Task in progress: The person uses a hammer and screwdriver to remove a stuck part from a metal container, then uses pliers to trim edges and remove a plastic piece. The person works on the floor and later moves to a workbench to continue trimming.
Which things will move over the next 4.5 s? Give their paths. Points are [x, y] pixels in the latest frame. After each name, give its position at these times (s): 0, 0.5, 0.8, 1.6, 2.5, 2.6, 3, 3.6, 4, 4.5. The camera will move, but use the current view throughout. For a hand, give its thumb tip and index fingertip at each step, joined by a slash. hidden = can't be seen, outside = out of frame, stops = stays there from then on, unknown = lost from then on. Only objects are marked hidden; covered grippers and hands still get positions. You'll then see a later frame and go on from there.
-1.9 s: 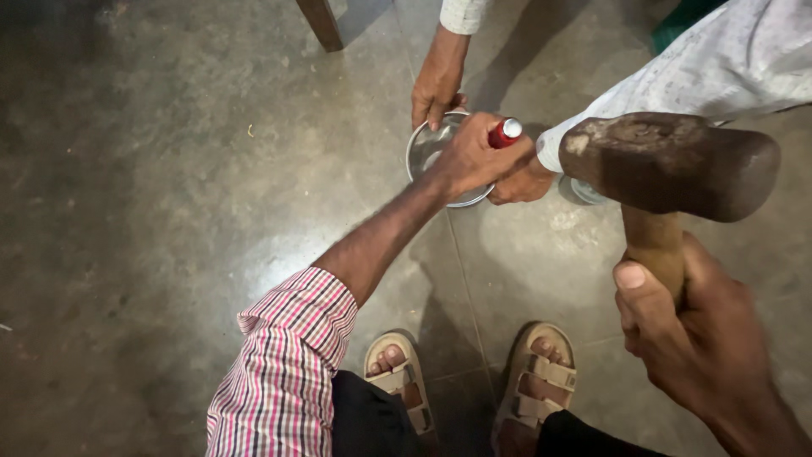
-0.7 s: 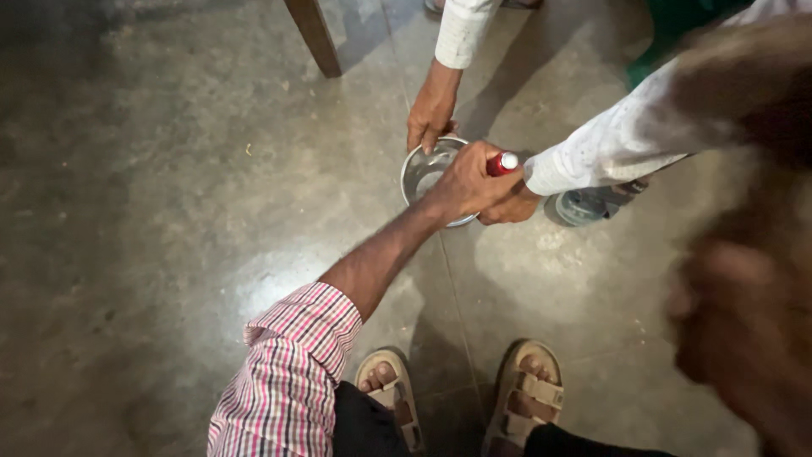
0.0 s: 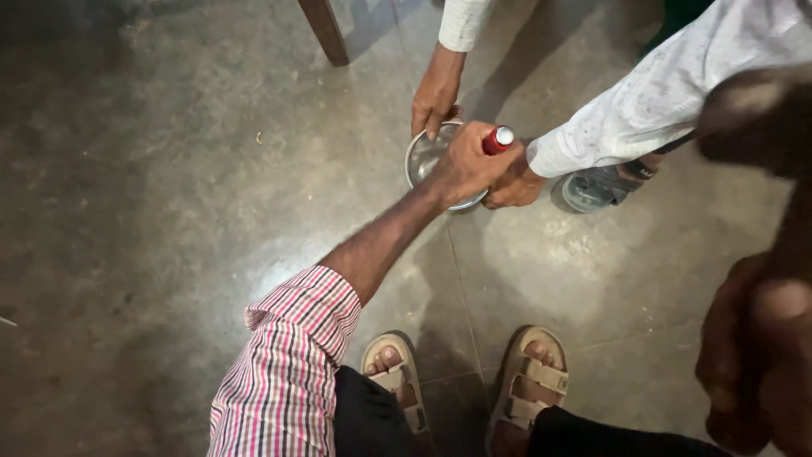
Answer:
wooden-handled hammer: [787, 171] [726, 220] [716, 234] [571, 283] [583, 289] stops
red-handled screwdriver: [494, 143] [505, 132] [504, 84] hidden [433, 300] stops
steel mixer jar with blue base and handle: [448, 166] [448, 166] [448, 166] [448, 166] [435, 190] [429, 198] [548, 214] [543, 216] [533, 215] [463, 141]
left hand: [521, 148]/[500, 157] [527, 144]/[504, 153] [541, 98]/[516, 112] [418, 243]/[393, 198] [417, 239]/[415, 223] [393, 260]/[397, 242] [459, 355]/[458, 354] [459, 331]/[457, 321] [445, 310]/[436, 318] [379, 171]/[444, 192]
right hand: [750, 270]/[718, 296] [686, 290]/[692, 307] [669, 295]/[687, 311] [576, 305]/[595, 285] [585, 295]/[575, 260] [589, 294]/[581, 237] [660, 318]/[680, 137] [662, 259]/[676, 105] [695, 227]/[670, 99] [526, 244]/[633, 85]

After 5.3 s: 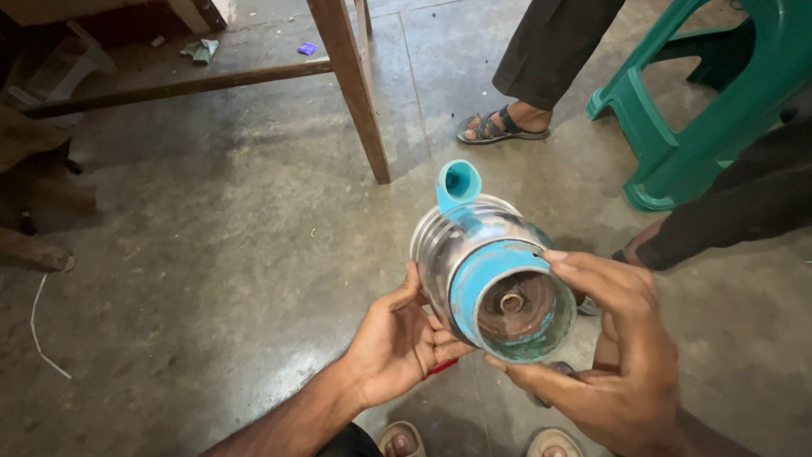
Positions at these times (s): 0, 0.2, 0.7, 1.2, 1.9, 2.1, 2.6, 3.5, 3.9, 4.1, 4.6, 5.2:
red-handled screwdriver: [439, 368] [439, 368] [439, 368] [439, 368] [439, 368] [439, 368] [433, 374] [472, 306] [477, 314] [461, 310] [453, 312] [451, 315]
steel mixer jar with blue base and handle: [490, 273] [490, 277] [469, 278] [466, 291] [485, 309] [464, 293] [450, 303] [467, 311] [469, 314] [469, 316] [466, 321] [463, 323]
left hand: [407, 261]/[461, 283] [407, 260]/[459, 285] [385, 254]/[450, 277] [381, 256]/[454, 278] [485, 362]/[475, 272] [469, 332]/[463, 268] [445, 333]/[457, 276] [479, 337]/[464, 278] [490, 340]/[458, 284] [487, 346]/[458, 288] [475, 351]/[469, 294] [474, 348]/[468, 303]
right hand: [501, 361]/[571, 265] [500, 362]/[570, 272] [494, 375]/[538, 298] [492, 399]/[524, 328] [489, 352]/[508, 281] [480, 356]/[494, 333] [459, 417]/[461, 379] [542, 359]/[545, 360] [555, 360]/[568, 362] [534, 357]/[545, 357] [528, 354]/[541, 367] [521, 364]/[530, 367]

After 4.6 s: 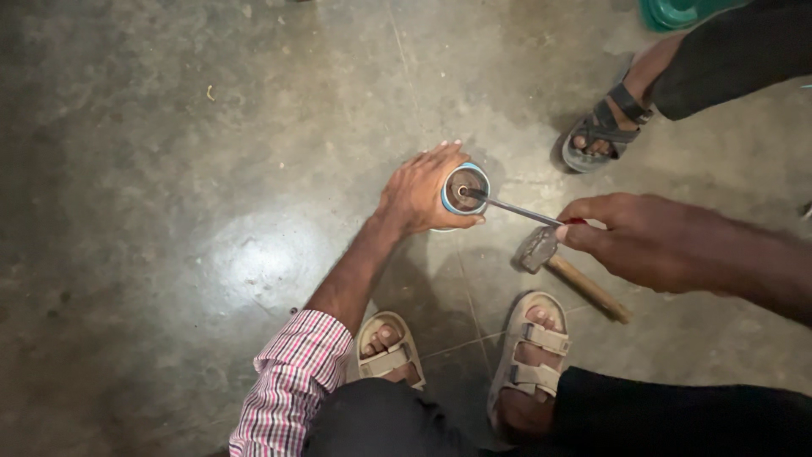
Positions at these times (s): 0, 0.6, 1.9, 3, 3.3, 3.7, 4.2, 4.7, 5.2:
red-handled screwdriver: [543, 220] [559, 230] [562, 226] [613, 265] [573, 236] [625, 251] [607, 299] [680, 329] [686, 309]
steel mixer jar with blue base and handle: [462, 192] [462, 195] [453, 211] [478, 241] [462, 224] [459, 228] [464, 235] stops
left hand: [477, 224]/[465, 160] [479, 222]/[468, 172] [468, 239]/[456, 179] [415, 224]/[456, 238] [409, 219]/[406, 214] [423, 242]/[409, 204] [501, 266]/[506, 208] [479, 203]/[471, 210] [497, 210]/[478, 227]
right hand: [564, 233]/[568, 241] [561, 246]/[559, 243] [571, 285]/[577, 300] [516, 246]/[522, 230] [500, 221]/[505, 219] [606, 267]/[610, 231] [560, 287]/[565, 255] [585, 287]/[602, 264] [558, 302]/[576, 280]

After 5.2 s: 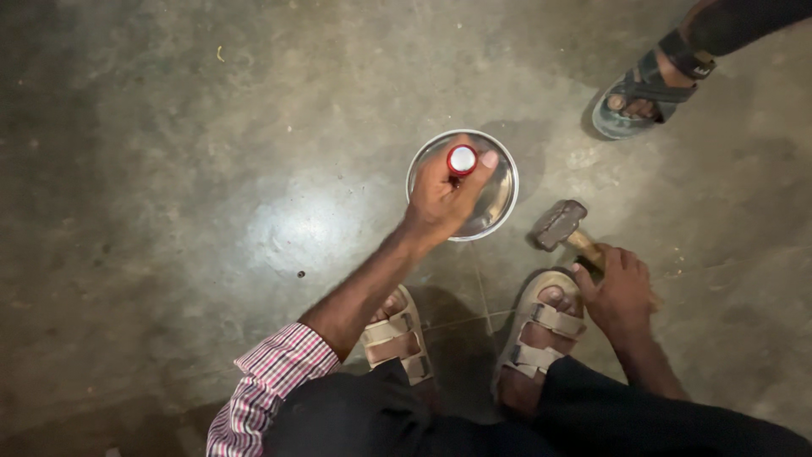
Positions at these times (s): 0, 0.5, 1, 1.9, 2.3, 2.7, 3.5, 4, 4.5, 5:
wooden-handled hammer: [585, 246] [588, 247] [591, 252] [595, 253] [597, 254] [590, 256] [731, 225] outside [766, 284] [754, 272]
red-handled screwdriver: [462, 163] [468, 172] [481, 169] [504, 175] [514, 173] [496, 162] [510, 167] [503, 170] [492, 171] [508, 170]
left hand: [493, 157]/[474, 176] [502, 169]/[480, 188] [518, 172]/[496, 187] [537, 184]/[511, 188] [542, 184]/[518, 193] [527, 169]/[502, 181] [534, 168]/[513, 178] [529, 171]/[506, 183] [519, 170]/[498, 183] [531, 181]/[503, 188]
right hand: [576, 268]/[599, 245] [578, 270]/[599, 246] [578, 272]/[600, 249] [579, 274]/[600, 249] [581, 274]/[602, 249] [577, 265]/[593, 249] [710, 275]/[722, 268] [739, 287]/[741, 285] [694, 291]/[706, 295] [688, 285]/[697, 289]

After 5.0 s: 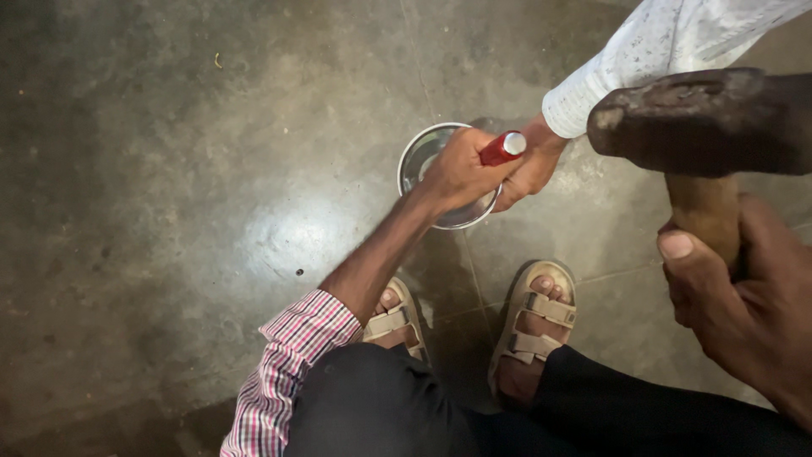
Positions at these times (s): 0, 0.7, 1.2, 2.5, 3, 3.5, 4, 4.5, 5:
wooden-handled hammer: [702, 175] [670, 175] [608, 168] [695, 194] [710, 248] [724, 264] [707, 265] [688, 259] [674, 256]
red-handled screwdriver: [499, 151] [504, 148] [493, 150] [464, 151] [494, 177] [482, 187] [488, 163] [470, 152] [467, 159]
left hand: [520, 159]/[494, 168] [522, 157]/[497, 162] [512, 157]/[496, 167] [493, 165]/[485, 169] [517, 192]/[506, 184] [504, 203]/[505, 198] [506, 178]/[505, 180] [500, 159]/[485, 167] [498, 171]/[483, 184]
right hand: [666, 237]/[675, 244] [646, 239]/[661, 248] [609, 232]/[639, 233] [657, 285]/[673, 281] [647, 311]/[652, 313] [652, 331]/[666, 326] [639, 333]/[652, 325] [627, 330]/[646, 320] [620, 329]/[637, 317]

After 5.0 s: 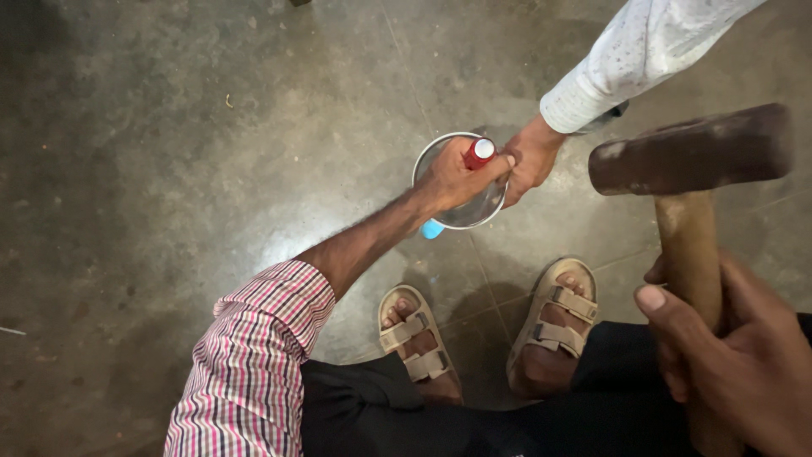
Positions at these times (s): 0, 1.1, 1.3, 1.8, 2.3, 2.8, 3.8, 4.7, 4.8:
wooden-handled hammer: [686, 218] [668, 223] [657, 216] [589, 163] [610, 146] [717, 158] [717, 166] outside [632, 162]
red-handled screwdriver: [477, 156] [493, 146] [495, 142] [503, 144] [522, 136] [485, 138] [505, 142] [521, 149] [525, 151]
left hand: [508, 164]/[494, 178] [517, 149]/[499, 162] [518, 146]/[502, 162] [522, 144]/[514, 161] [531, 150]/[520, 166] [511, 136]/[500, 147] [525, 145]/[508, 157] [530, 155]/[521, 163] [538, 154]/[526, 169]
right hand: [646, 293]/[659, 281] [631, 292]/[647, 278] [627, 279]/[642, 275] [582, 229]/[607, 219] [597, 195]/[618, 201] [689, 224]/[673, 233] [689, 235]/[675, 237] outside/[810, 254] [677, 205]/[665, 230]

